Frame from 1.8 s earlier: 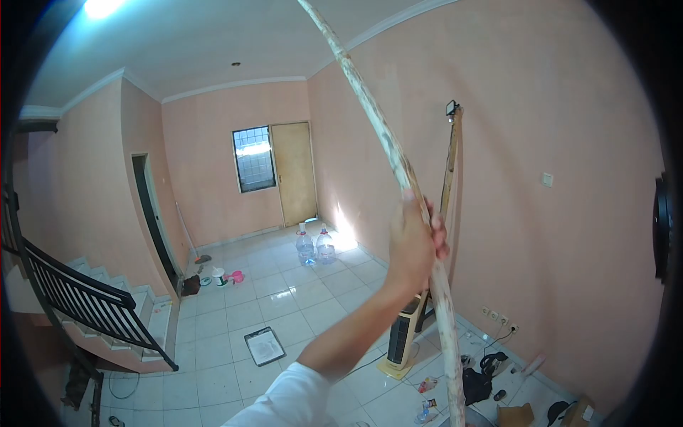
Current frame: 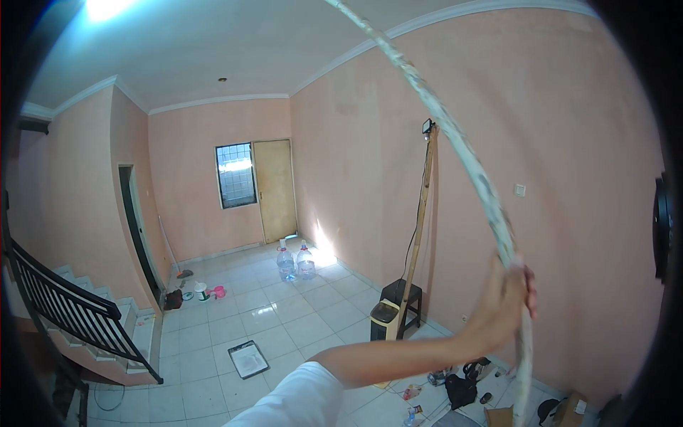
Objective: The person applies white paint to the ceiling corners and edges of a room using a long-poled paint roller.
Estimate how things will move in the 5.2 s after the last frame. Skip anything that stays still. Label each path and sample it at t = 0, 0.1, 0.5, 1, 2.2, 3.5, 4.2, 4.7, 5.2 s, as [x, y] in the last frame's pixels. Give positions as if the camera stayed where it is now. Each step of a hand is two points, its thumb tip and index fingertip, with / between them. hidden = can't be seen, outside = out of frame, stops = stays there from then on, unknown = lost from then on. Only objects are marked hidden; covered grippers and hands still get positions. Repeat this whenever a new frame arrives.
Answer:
long-poled paint roller: hidden [456, 193] [355, 149] [348, 141] [476, 176] [305, 160] [443, 155] [442, 176] [441, 198]

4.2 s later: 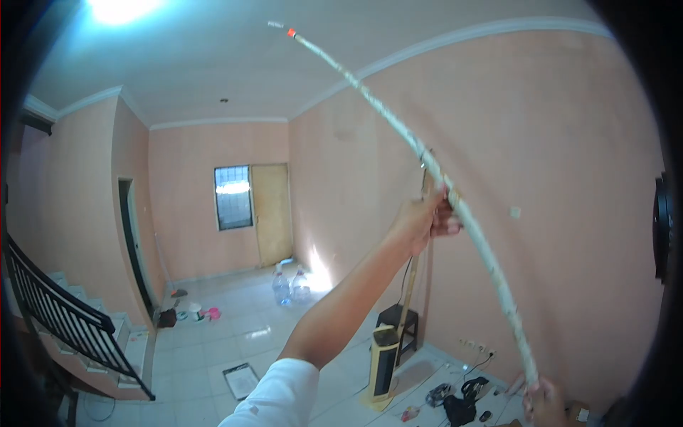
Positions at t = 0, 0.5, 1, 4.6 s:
long-poled paint roller: [446, 187] [446, 206] [445, 227] [321, 214]

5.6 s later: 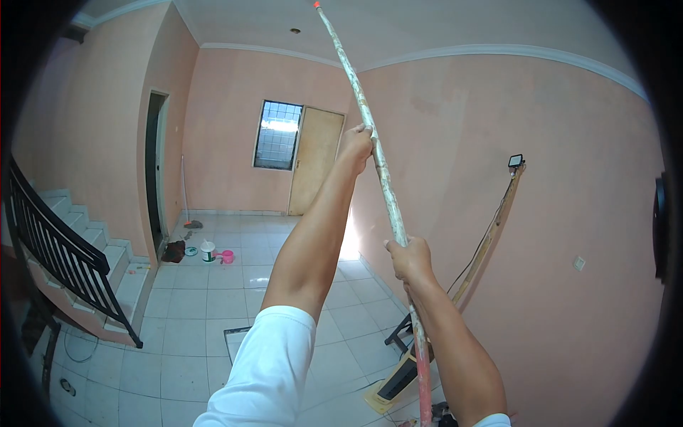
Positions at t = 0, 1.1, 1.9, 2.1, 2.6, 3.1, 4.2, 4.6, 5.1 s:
long-poled paint roller: [381, 165] [576, 292] [410, 184] [397, 167] [436, 207] [553, 278] [392, 172] [452, 194] [565, 269]
left hand: [372, 128]/[374, 127] [583, 326]/[576, 325] [411, 192]/[411, 189] [399, 172]/[399, 169] [431, 220]/[436, 230] [553, 294]/[552, 293] [391, 168]/[395, 170] [451, 214]/[454, 218] [563, 328]/[561, 319]
right hand: [389, 244]/[396, 255] outside [414, 270]/[423, 271] [401, 243]/[409, 247] [436, 320]/[444, 322] outside [398, 252]/[400, 260] [456, 322]/[452, 331] [537, 422]/[531, 423]

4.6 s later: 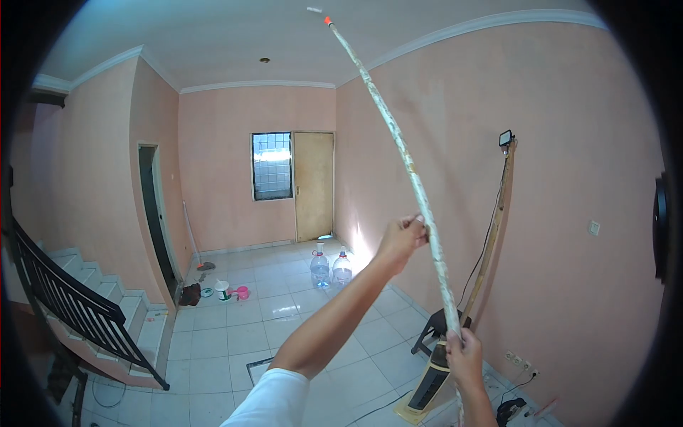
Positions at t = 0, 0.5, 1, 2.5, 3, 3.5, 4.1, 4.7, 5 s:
long-poled paint roller: [419, 194] [568, 250] [456, 195] [573, 315] [511, 293] [417, 259] [314, 187] [415, 241] [568, 331]
left hand: [422, 216]/[429, 219] [575, 325]/[573, 312] [455, 191]/[450, 192] [570, 415]/[573, 404] unknown
right hand: [450, 333]/[448, 344] outside [485, 313]/[483, 324] unknown

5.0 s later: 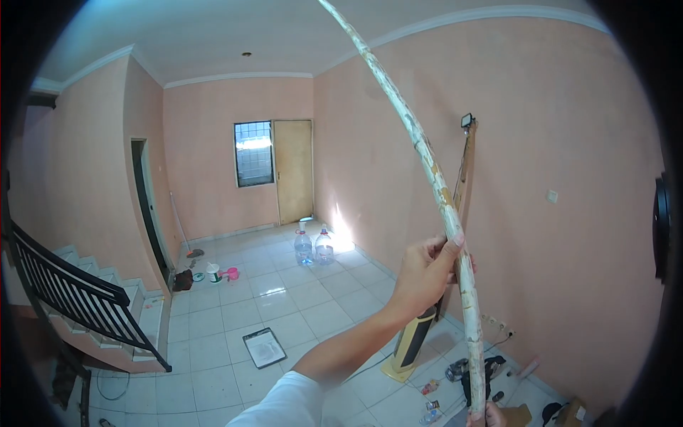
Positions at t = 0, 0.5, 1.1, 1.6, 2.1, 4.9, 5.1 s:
long-poled paint roller: [444, 201] [374, 157] [319, 145] [339, 149] [411, 190] [408, 223] [369, 191]
left hand: [459, 233]/[463, 254] [377, 151]/[383, 163] [317, 131]/[322, 133] [336, 141]/[342, 144] [420, 212]/[423, 216] [427, 294]/[428, 283] [381, 226]/[384, 223]
right hand: [478, 407]/[472, 416] [423, 298]/[424, 310] [338, 196]/[343, 206] [372, 230]/[375, 241] [460, 379]/[454, 383] [442, 407]/[444, 405] [408, 345]/[415, 347]

